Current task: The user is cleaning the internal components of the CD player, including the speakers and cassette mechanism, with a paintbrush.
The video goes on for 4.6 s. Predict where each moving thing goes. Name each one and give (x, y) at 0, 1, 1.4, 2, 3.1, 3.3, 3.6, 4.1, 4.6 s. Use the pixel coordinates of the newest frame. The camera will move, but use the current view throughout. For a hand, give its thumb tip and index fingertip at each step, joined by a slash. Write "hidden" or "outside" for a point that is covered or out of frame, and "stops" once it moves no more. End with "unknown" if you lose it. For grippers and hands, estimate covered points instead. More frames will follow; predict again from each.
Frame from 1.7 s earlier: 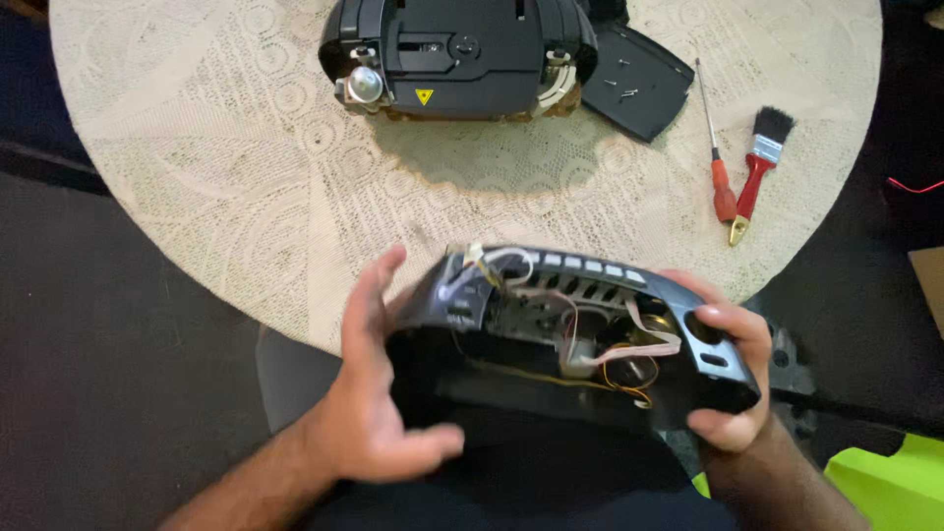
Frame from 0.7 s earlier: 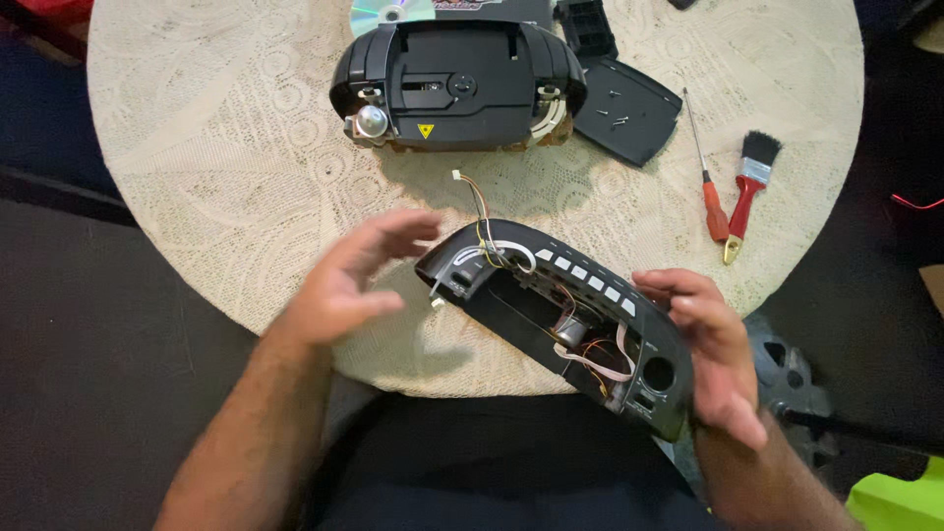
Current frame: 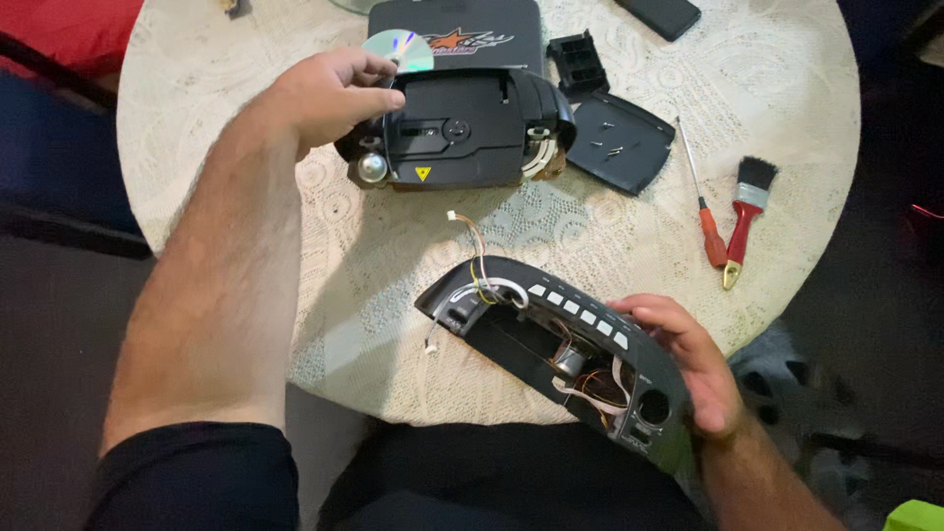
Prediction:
black CD player body with disc tray: (453, 128) (466, 134) (468, 135) (464, 132) (456, 135) (417, 137) (347, 191) (341, 253) (337, 256)
black front panel with cassette mechanism: (558, 347) (561, 351) (561, 354) (560, 348) (560, 351) (562, 350) (562, 348) (564, 349) (578, 345)
left hand: (398, 101)/(398, 74) (423, 95)/(417, 95) (437, 93)/(440, 85) (432, 81)/(386, 98) (411, 90)/(396, 119) (364, 100)/(358, 126) (281, 162)/(287, 190) (279, 251)/(273, 272) (247, 275)/(261, 251)
right hand: (720, 422)/(637, 316) (719, 397)/(642, 306) (720, 397)/(642, 306) (726, 388)/(644, 302) (735, 383)/(645, 304) (732, 379)/(646, 303) (727, 381)/(643, 305) (701, 392)/(632, 306) (660, 364)/(636, 294)

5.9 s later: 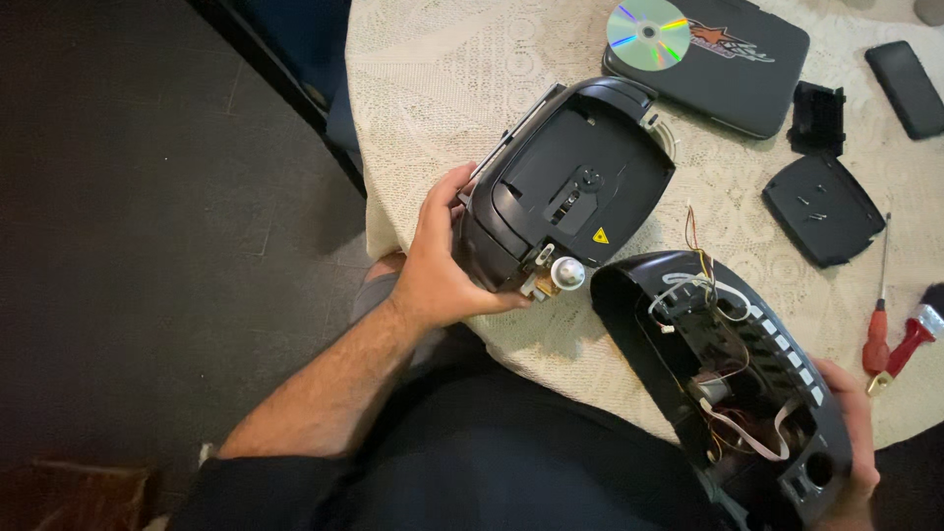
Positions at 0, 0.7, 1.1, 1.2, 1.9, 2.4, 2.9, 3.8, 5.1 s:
left hand: (524, 305)/(467, 167) (510, 322)/(466, 173) (468, 197)/(472, 198) (472, 194)/(470, 205) (455, 198)/(443, 222) (457, 207)/(452, 195) (463, 208)/(457, 210) (464, 187)/(457, 204) (445, 218)/(471, 184)
right hand: (882, 453)/(808, 366) (895, 476)/(815, 353) (871, 325)/(855, 225) (724, 311)/(700, 187) (587, 258)/(554, 173) stops

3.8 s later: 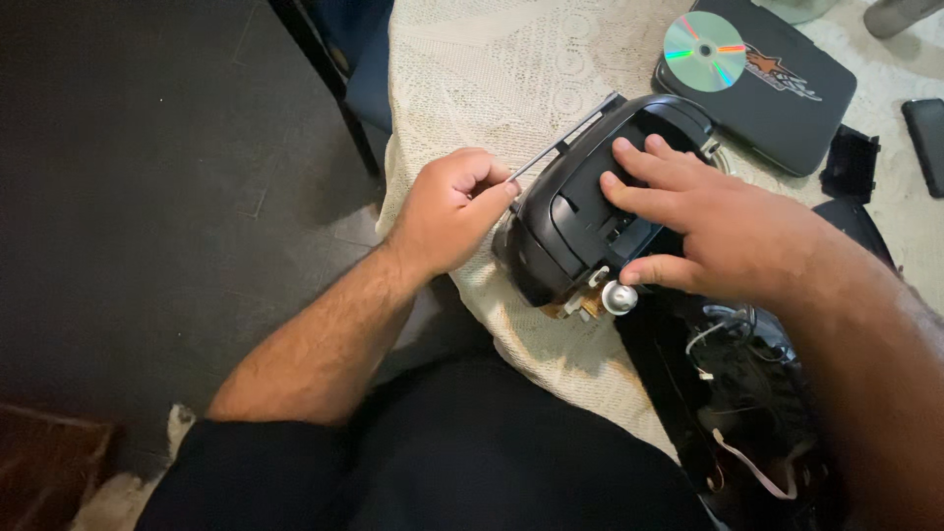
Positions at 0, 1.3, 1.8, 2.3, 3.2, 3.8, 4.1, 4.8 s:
left hand: (511, 188)/(500, 204) (492, 219)/(522, 187) (498, 211)/(520, 191) (503, 215)/(514, 195) (506, 204)/(508, 204) (502, 207)/(506, 203) (505, 210)/(509, 210) (550, 322)/(521, 202)
right hand: (630, 283)/(604, 187) (626, 281)/(602, 188) (627, 283)/(603, 188) (625, 279)/(601, 184) (630, 279)/(603, 186) (629, 274)/(602, 181) (633, 279)/(605, 183) (624, 258)/(603, 184)

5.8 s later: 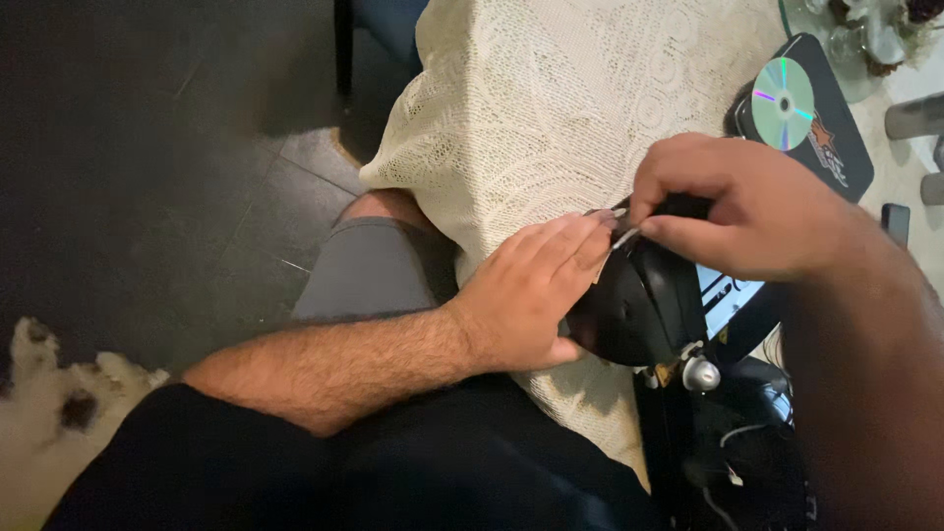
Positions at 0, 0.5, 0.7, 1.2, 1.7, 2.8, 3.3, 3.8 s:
black CD player body with disc tray: (671, 273) (676, 272) (676, 271) (689, 261) (688, 263) (724, 268) stops
left hand: (579, 343)/(611, 231) (579, 344)/(614, 234) (576, 348)/(611, 243) (583, 354)/(620, 231) (579, 348)/(601, 221) (590, 245)/(624, 234) (609, 251)/(637, 236) (602, 248)/(623, 230)
right hand: (647, 223)/(644, 229) (671, 215)/(664, 210) (668, 216)/(646, 205) (734, 222)/(696, 166) (733, 229)/(709, 172) outside/(833, 510) outside/(807, 494) (819, 523)/(812, 502)

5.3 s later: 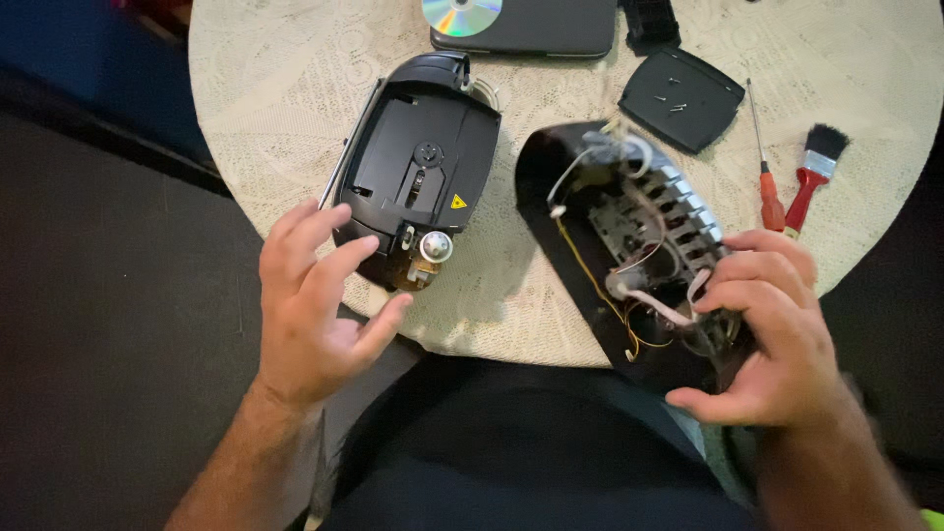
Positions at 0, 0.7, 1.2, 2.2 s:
black CD player body with disc tray: (419, 170) (419, 172) (415, 174) (428, 97)
black front panel with cassette mechanism: (637, 254) (619, 215) (607, 223) (610, 223)
left hand: (409, 292)/(372, 245) (380, 139)/(373, 119) (384, 146)/(392, 139) (367, 73)/(413, 91)
right hand: (664, 401)/(703, 308) (560, 370)/(632, 270) (557, 368)/(605, 262) (599, 141)/(598, 77)

